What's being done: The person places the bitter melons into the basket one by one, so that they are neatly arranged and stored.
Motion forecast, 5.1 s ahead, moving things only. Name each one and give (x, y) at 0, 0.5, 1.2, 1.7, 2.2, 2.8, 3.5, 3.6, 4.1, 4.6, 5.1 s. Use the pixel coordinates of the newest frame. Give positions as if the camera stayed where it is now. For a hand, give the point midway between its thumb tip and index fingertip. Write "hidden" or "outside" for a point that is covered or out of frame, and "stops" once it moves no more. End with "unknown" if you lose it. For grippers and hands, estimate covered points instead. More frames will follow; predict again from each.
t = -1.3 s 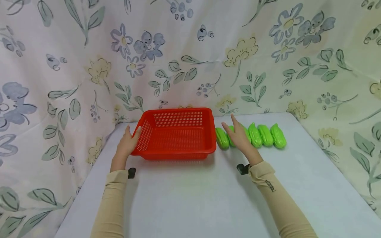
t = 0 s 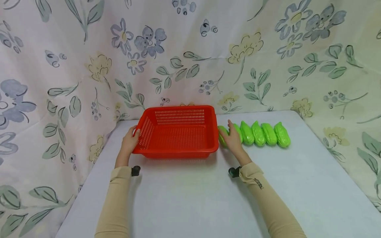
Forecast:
green bitter melon: (223, 136) (222, 134) (223, 134) (224, 133) (225, 132) (226, 127) (227, 123) (227, 122) (224, 118) (219, 116) (212, 116)
right hand: (224, 124) (222, 128) (223, 130) (225, 130) (225, 128) (227, 124) (228, 119) (227, 118) (225, 114) (220, 111) (213, 112)

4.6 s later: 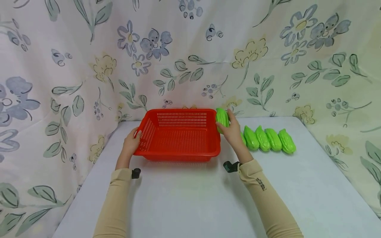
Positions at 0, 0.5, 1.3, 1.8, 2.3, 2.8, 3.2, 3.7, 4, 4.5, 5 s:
green bitter melon: (223, 120) (215, 120) (198, 120) (189, 121) (177, 122) (167, 123) (159, 126) (153, 132) (152, 135) (150, 140) (152, 142)
right hand: (223, 115) (216, 115) (198, 115) (188, 116) (176, 116) (165, 118) (157, 120) (151, 126) (150, 128) (146, 135) (148, 137)

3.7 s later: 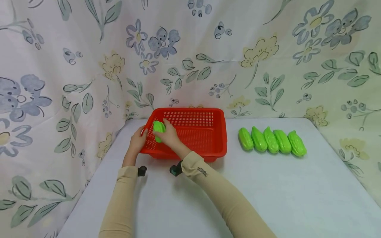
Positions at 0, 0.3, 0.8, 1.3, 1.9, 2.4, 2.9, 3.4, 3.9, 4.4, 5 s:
green bitter melon: (159, 131) (158, 134) (157, 139) (158, 141) stops
right hand: (158, 124) (156, 127) (153, 134) (155, 136) (155, 140) (154, 138) (153, 138) (153, 136) (156, 136) (157, 136) (164, 130)

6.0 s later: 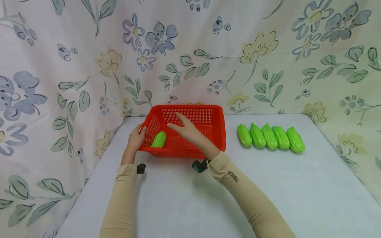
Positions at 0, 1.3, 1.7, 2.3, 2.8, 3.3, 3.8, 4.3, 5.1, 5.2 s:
green bitter melon: (244, 136) (244, 136) (244, 136) (244, 136) (240, 135) (239, 134) (239, 134) (238, 132) (237, 122) (237, 120)
right hand: (171, 118) (224, 107) (236, 113) (243, 122) (244, 125) (241, 128) stops

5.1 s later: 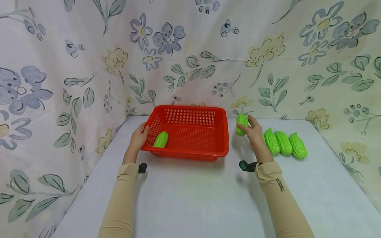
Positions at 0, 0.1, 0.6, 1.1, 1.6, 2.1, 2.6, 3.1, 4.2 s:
green bitter melon: (241, 125) (241, 124) (237, 118) (227, 115) (215, 113) (205, 114) (195, 115) (186, 117) (175, 128)

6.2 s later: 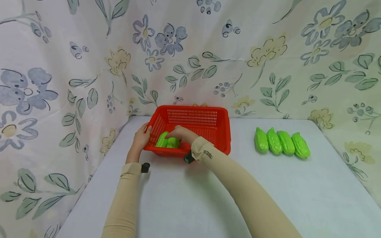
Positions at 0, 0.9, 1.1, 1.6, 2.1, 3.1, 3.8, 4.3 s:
right hand: (169, 135) (172, 133) (173, 132) (177, 128) (182, 125) (203, 118) (232, 117) (255, 123)

